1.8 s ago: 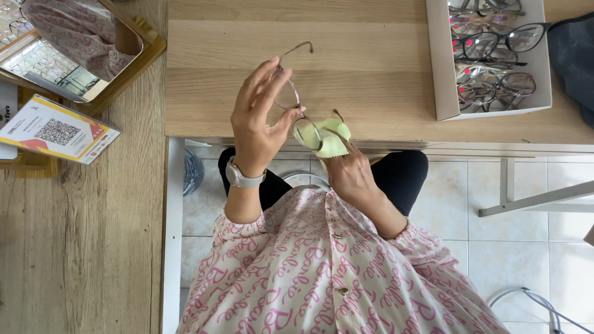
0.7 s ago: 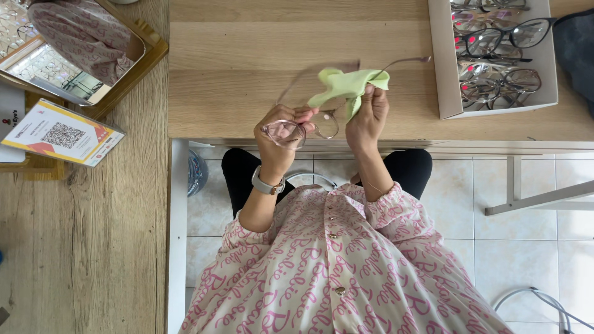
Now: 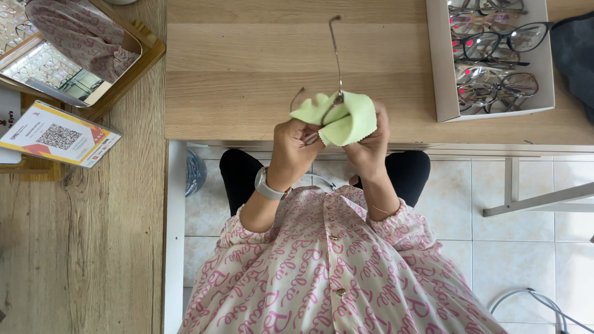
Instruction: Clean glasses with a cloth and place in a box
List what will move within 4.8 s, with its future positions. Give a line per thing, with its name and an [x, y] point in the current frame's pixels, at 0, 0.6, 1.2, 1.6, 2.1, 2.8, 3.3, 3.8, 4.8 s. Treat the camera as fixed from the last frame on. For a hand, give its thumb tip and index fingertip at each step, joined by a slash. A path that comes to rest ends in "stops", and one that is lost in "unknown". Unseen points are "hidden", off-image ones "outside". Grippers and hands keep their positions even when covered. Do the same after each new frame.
light green cleaning cloth: [338, 117] [345, 128] [332, 148] [335, 136] [341, 134] [326, 118] [336, 119] [337, 123] [471, 129]
thin pink metal glasses: [332, 107] [336, 128] [329, 107] [318, 106] [319, 106] [329, 108] [346, 117] [349, 122] [445, 66]
left hand: [333, 136]/[321, 143] [326, 144]/[339, 159] [321, 130]/[342, 124] [314, 130]/[331, 120] [317, 132]/[337, 117] [325, 151]/[336, 149] [338, 149]/[348, 151] [338, 144]/[346, 153] [421, 81]/[408, 97]
right hand: [334, 133]/[356, 108] [345, 136]/[370, 134] [323, 151]/[333, 143] [317, 139]/[331, 124] [334, 131]/[344, 123] [333, 134]/[347, 115] [355, 122]/[351, 107] [365, 126]/[338, 125] [492, 141]/[500, 114]

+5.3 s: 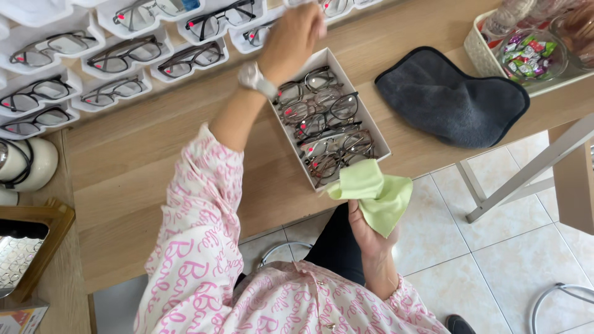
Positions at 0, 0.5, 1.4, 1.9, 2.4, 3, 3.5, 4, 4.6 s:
light green cleaning cloth: [373, 193] [370, 181] [237, 230] [268, 215] [227, 241] [191, 223] [226, 239] [258, 201] [268, 160]
gold glasses with cream temples: hidden hidden [219, 257] [219, 262] [196, 257] [191, 211] [152, 256] [135, 275] [180, 255]
left hand: [316, 28]/[319, 36] outside/[338, 8] [214, 267]/[209, 269] [203, 282]/[197, 283] [194, 263]/[152, 251] [184, 260]/[180, 254] [164, 253]/[108, 255] [146, 271]/[132, 266] [185, 261]/[182, 259]
right hand: [395, 195]/[379, 176] [394, 189]/[383, 171] [231, 241]/[235, 241] [267, 217]/[276, 220] [228, 276]/[225, 253] [209, 221]/[211, 231] [237, 259]/[236, 249] [267, 212]/[261, 203] [282, 172]/[281, 155]

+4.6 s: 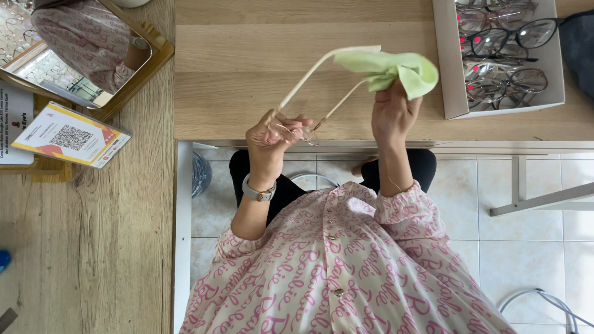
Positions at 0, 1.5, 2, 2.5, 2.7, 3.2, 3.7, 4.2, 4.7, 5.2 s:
light green cleaning cloth: [392, 71] [325, 155] [338, 142] [339, 142] [330, 143] [323, 152] [380, 113] [363, 119] [463, 121] [513, 123]
gold glasses with cream temples: [297, 130] [333, 116] [319, 116] [322, 115] [311, 108] [298, 116] [332, 133] [326, 142] [401, 129] [521, 16]
left hand: [301, 137]/[296, 134] [322, 132]/[331, 135] [323, 137]/[330, 132] [326, 139]/[331, 133] [310, 129]/[315, 123] [297, 126]/[300, 125] [328, 152]/[329, 155] [339, 163]/[337, 167] [385, 130]/[374, 130] [491, 14]/[490, 16]
right hand: [400, 90]/[411, 70] [320, 153]/[326, 113] [338, 140]/[344, 134] [343, 138]/[354, 144] [340, 146]/[355, 151] [324, 157]/[338, 142] [385, 120]/[376, 104] [371, 112]/[367, 123] [499, 137]/[485, 118] [531, 138]/[530, 107]

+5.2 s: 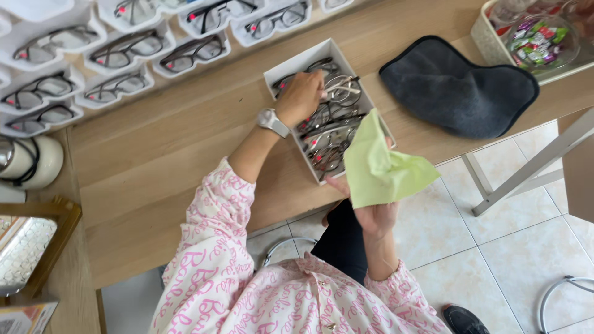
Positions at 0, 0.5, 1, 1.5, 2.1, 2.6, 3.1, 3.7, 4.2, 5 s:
light green cleaning cloth: [382, 169] [377, 181] [382, 170] [250, 237] [253, 202] [246, 226] [199, 228] [241, 274] [274, 191] [241, 188]
gold glasses with cream temples: [340, 90] [322, 100] stops
black cat-eye glasses: hidden hidden hidden [215, 211] [203, 267] [163, 256] [193, 219] [198, 245] [147, 255] [190, 254]
right hand: [397, 181]/[394, 148] [394, 197]/[369, 162] [394, 177]/[384, 153] [252, 236]/[253, 226] [269, 233]/[266, 218] [260, 229]/[254, 221] [209, 230]/[214, 225] [241, 281]/[249, 264] [294, 188]/[282, 185] [265, 183]/[254, 182]

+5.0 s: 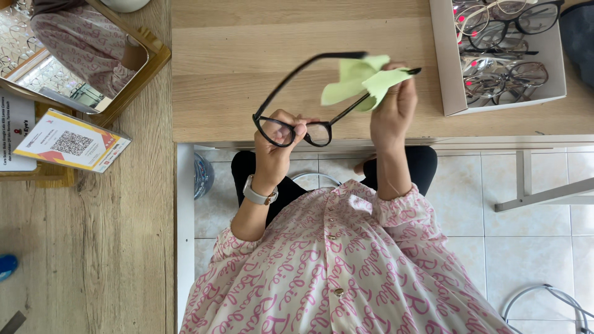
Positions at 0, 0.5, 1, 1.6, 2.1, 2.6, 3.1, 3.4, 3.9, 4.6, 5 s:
light green cleaning cloth: [364, 81] [377, 89] [340, 130] [357, 136] [332, 137] [330, 137] [320, 155] [370, 114] [360, 109] [524, 123] [518, 103]
black cat-eye glasses: [297, 131] [296, 109] [331, 118] [307, 119] [295, 117] [302, 111] [285, 112] [296, 120] [341, 137] [455, 63] [500, 39]
left hand: [306, 130]/[298, 138] [304, 128]/[316, 133] [328, 150]/[323, 163] [301, 144]/[327, 146] [302, 139]/[325, 132] [311, 136]/[327, 127] [277, 124]/[291, 122] [290, 136]/[308, 149] [332, 146]/[330, 142] [435, 85]/[422, 82] [517, 19]/[508, 9]
right hand: [397, 84]/[381, 79] [401, 112]/[400, 57] [342, 130]/[365, 93] [355, 140]/[356, 111] [324, 143]/[338, 136] [322, 139]/[341, 146] [322, 170]/[336, 174] [374, 123]/[376, 100] [382, 104]/[368, 114] [541, 142]/[554, 114] [505, 129]/[508, 112]

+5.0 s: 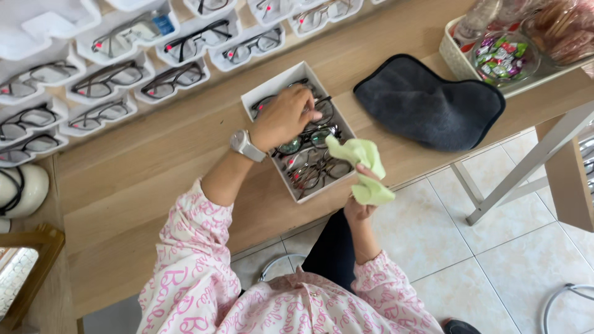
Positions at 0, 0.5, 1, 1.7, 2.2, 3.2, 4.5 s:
light green cleaning cloth: [364, 169] [347, 189] [377, 170] [232, 252] [239, 259] [202, 271] [219, 273]
gold glasses with purple temples: hidden hidden hidden [207, 267] [210, 278] [182, 275] [170, 274]
right hand: [364, 194]/[362, 177] [334, 207]/[340, 195] [371, 173]/[388, 170] [226, 250]/[228, 247] [238, 253]/[236, 247] [211, 301]/[192, 290] [224, 281]/[222, 278]

